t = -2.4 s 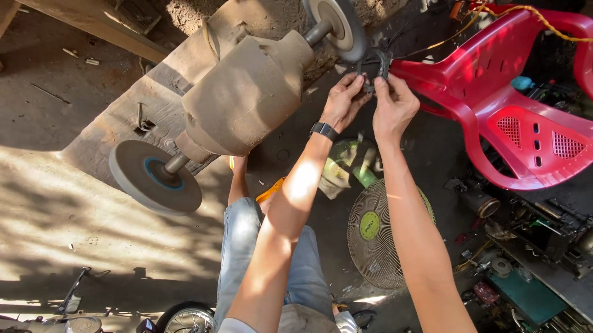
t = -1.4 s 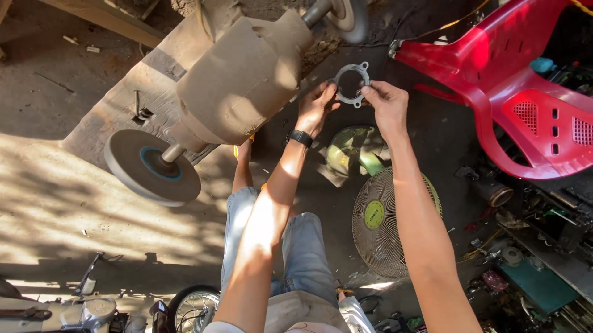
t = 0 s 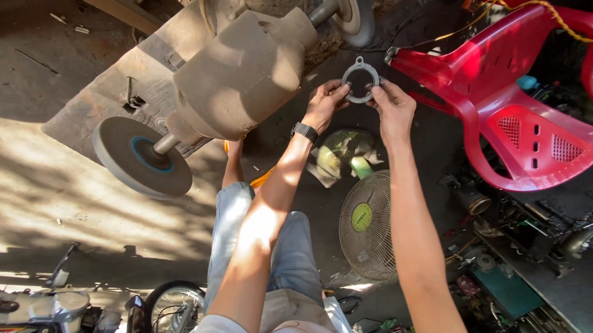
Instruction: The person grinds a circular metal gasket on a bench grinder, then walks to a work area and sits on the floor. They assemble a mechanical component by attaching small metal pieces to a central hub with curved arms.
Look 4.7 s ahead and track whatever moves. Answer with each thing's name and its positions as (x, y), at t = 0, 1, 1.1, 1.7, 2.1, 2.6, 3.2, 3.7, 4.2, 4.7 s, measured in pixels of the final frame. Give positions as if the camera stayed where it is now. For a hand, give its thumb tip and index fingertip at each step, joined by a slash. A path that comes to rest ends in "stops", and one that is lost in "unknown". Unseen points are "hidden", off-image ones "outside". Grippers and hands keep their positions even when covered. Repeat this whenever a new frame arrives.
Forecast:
metal ring gasket with three lugs: (360, 82) (358, 73) (359, 87) (370, 60) (371, 83) (366, 78) (358, 69) (359, 84) (363, 56) (350, 93)
left hand: (349, 85)/(348, 83) (349, 81)/(348, 80) (345, 88)/(342, 86) (362, 68)/(364, 66) (324, 86)/(342, 95) (352, 84)/(353, 82) (351, 78)/(351, 77) (347, 89)/(348, 86) (353, 63)/(357, 63) (337, 95)/(337, 91)
right hand: (372, 87)/(374, 82) (373, 76)/(372, 73) (374, 89)/(372, 85) (381, 57)/(380, 54) (382, 84)/(378, 79) (376, 94)/(378, 85) (367, 70)/(366, 66) (380, 92)/(375, 90) (372, 56)/(372, 52) (367, 88)/(362, 90)

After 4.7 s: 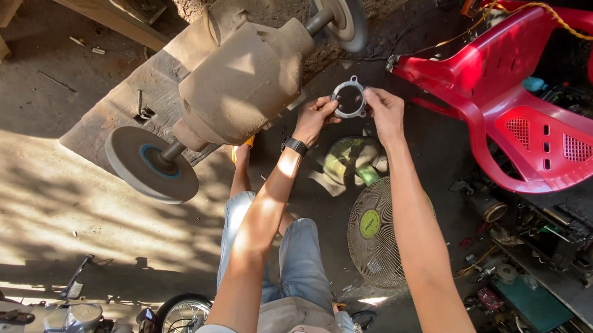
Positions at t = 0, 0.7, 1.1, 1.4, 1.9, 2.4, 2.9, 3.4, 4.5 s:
metal ring gasket with three lugs: (349, 99) (355, 66) (371, 58) (354, 82) (372, 57) (355, 86) (367, 55) (331, 112) (313, 159)
left hand: (337, 102)/(338, 98) (344, 75)/(348, 75) (359, 68)/(360, 69) (345, 92)/(343, 90) (361, 63)/(363, 62) (338, 91)/(337, 89) (355, 63)/(356, 62) (322, 121)/(325, 120) (304, 197)/(304, 195)
right hand: (365, 93)/(360, 96) (361, 70)/(363, 68) (379, 68)/(378, 69) (367, 88)/(366, 87) (383, 64)/(386, 58) (370, 88)/(369, 84) (380, 57)/(378, 58) (344, 125)/(344, 121) (317, 128)/(322, 128)

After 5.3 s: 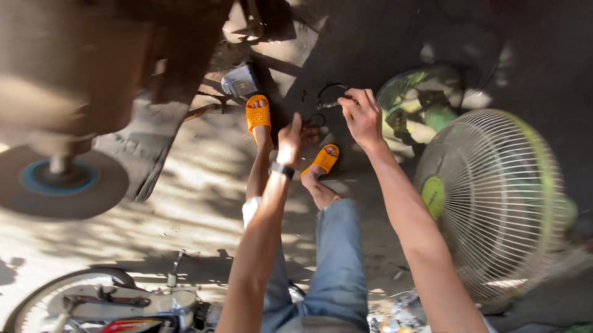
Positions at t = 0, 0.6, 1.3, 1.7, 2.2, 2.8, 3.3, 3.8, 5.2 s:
metal ring gasket with three lugs: (334, 95) (282, 3) outside (271, 3) outside outside outside outside outside
left hand: (298, 115)/(310, 122) (262, 19)/(270, 24) outside (236, 11)/(259, 23) outside outside outside outside outside
right hand: (346, 99)/(340, 101) outside outside outside outside outside outside outside outside

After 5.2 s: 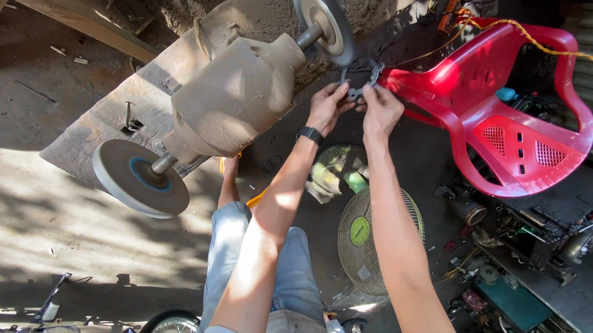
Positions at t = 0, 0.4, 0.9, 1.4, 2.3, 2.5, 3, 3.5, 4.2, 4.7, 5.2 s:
metal ring gasket with three lugs: (360, 80) (356, 78) (342, 101) (357, 87) (346, 86) (335, 90) (341, 101) (341, 81) (361, 68) (339, 116) (353, 73)
left hand: (347, 85)/(348, 84) (345, 84)/(344, 85) (327, 106)/(325, 105) (339, 93)/(339, 94) (336, 93)/(337, 94) (319, 104)/(327, 107) (329, 107)/(331, 107) (334, 89)/(335, 88) (349, 76)/(350, 76) (323, 115)/(322, 113) (342, 78)/(343, 78)
right hand: (367, 86)/(366, 85) (364, 84)/(364, 81) (355, 107)/(354, 104) (363, 103)/(361, 103) (356, 77)/(354, 80) (347, 94)/(346, 96) (364, 117)/(361, 110) (352, 81)/(350, 81) (370, 78)/(368, 77) (352, 114)/(350, 113) (362, 79)/(361, 77)

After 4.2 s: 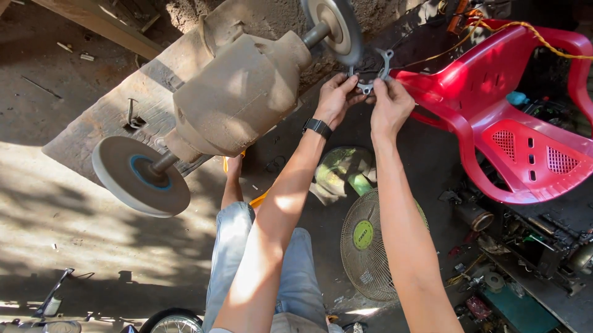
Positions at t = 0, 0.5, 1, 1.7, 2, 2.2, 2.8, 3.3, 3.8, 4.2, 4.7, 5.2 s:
metal ring gasket with three lugs: (369, 69) (345, 117) (360, 74) (355, 83) (342, 82) (323, 103) (277, 167) (267, 198) (264, 200) (262, 217) stops
left hand: (355, 78)/(357, 77) (329, 116)/(327, 115) (348, 79)/(349, 79) (343, 86)/(344, 87) (332, 87)/(333, 89) (314, 113)/(313, 112) (271, 178)/(275, 181) (262, 200)/(261, 207) (267, 206)/(265, 208) (262, 226)/(259, 224) stops
right hand: (377, 79)/(376, 78) (358, 116)/(356, 114) (369, 80)/(368, 78) (367, 95)/(367, 92) (356, 73)/(352, 81) (359, 92)/(358, 88) (248, 141)/(262, 123) (287, 170)/(293, 161) (285, 170)/(286, 168) (281, 158)/(281, 153) (288, 158)/(292, 156) (268, 167)/(271, 166)

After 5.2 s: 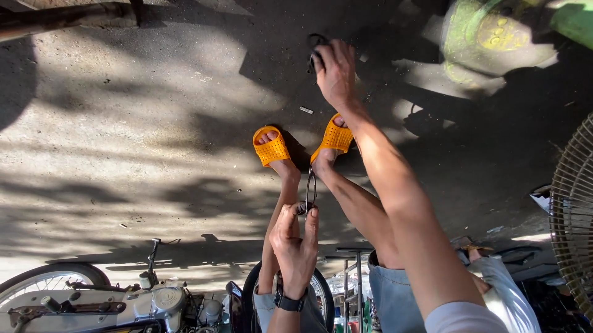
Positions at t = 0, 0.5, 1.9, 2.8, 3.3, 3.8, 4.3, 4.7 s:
metal ring gasket with three lugs: (317, 63) (321, 55) outside outside outside outside outside outside
metal ring gasket with three lugs: (310, 191) (305, 189) outside outside outside outside outside outside
dark metal ring gasket: (320, 46) (321, 52) outside outside outside outside outside outside
left hand: (313, 211)/(307, 210) (308, 211)/(302, 209) outside outside outside outside outside outside
right hand: (315, 55)/(318, 49) (329, 56)/(336, 43) outside outside outside outside outside outside

